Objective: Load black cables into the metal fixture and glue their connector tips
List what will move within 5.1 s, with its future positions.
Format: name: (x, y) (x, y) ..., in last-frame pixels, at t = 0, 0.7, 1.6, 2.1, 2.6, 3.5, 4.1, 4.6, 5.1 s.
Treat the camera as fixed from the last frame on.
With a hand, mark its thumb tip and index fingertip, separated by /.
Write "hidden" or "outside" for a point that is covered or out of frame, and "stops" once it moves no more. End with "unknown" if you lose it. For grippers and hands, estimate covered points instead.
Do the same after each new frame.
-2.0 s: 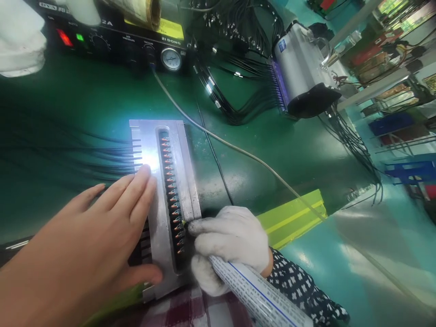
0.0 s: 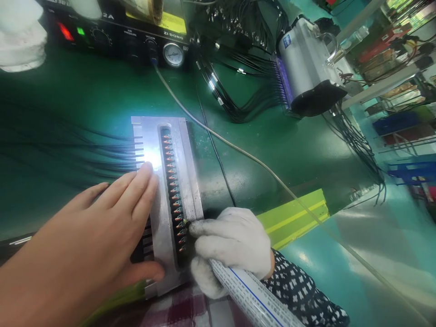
glue dispensing syringe: (242, 287) (259, 298) (248, 303) (245, 300) (254, 298) (247, 309) (242, 318) (245, 315) (244, 313)
right hand: (197, 257)/(193, 250) (211, 273)/(206, 263) (203, 272)/(201, 266) (195, 276)/(196, 262) (194, 276)/(194, 259) (203, 276)/(199, 270) (201, 276)/(199, 278) (197, 288)/(203, 281) (200, 279)/(202, 277)

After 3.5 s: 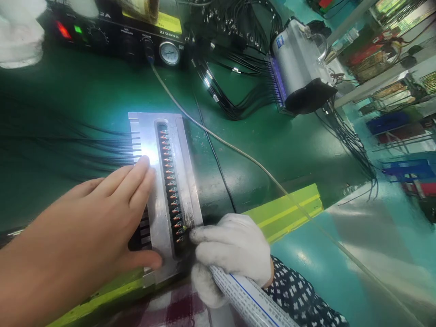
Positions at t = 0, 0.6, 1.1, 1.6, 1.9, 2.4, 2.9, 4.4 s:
glue dispensing syringe: (241, 292) (236, 301) (239, 298) (238, 296) (238, 295) (238, 291) (247, 291) (238, 310)
left hand: (165, 261)/(158, 169) (165, 261)/(160, 168) (163, 257)/(157, 169) (163, 258)/(158, 170) (161, 260)/(156, 170) (162, 264)/(156, 171) (163, 252)/(156, 171) (162, 250)/(156, 169)
right hand: (198, 265)/(195, 258) (196, 264)/(195, 267) (193, 275)/(199, 268) (196, 267)/(197, 265) (194, 265)/(198, 265) (197, 271)/(196, 260) (196, 270)/(196, 260) (199, 274)/(195, 274)

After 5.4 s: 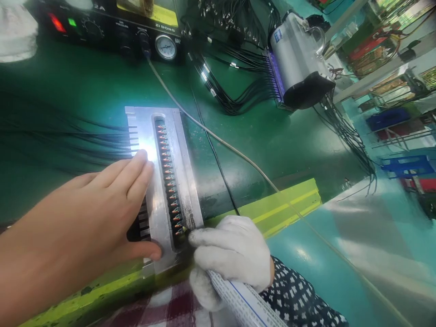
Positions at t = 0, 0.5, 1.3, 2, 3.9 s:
glue dispensing syringe: (236, 295) (256, 299) (239, 307) (239, 308) (306, 115)
left hand: (161, 248)/(155, 162) (161, 247)/(154, 161) (161, 245)/(155, 160) (162, 246)/(154, 160) outside
right hand: (202, 264)/(193, 261) (220, 279)/(209, 266) (196, 276)/(195, 272) (199, 280)/(196, 272) (328, 83)/(275, 104)

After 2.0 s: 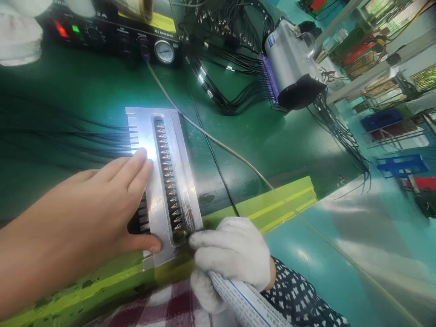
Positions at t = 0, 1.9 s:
glue dispensing syringe: (236, 296) (295, 112)
left hand: (161, 241)/(153, 158) outside
right hand: (197, 270)/(194, 264) (312, 83)/(267, 103)

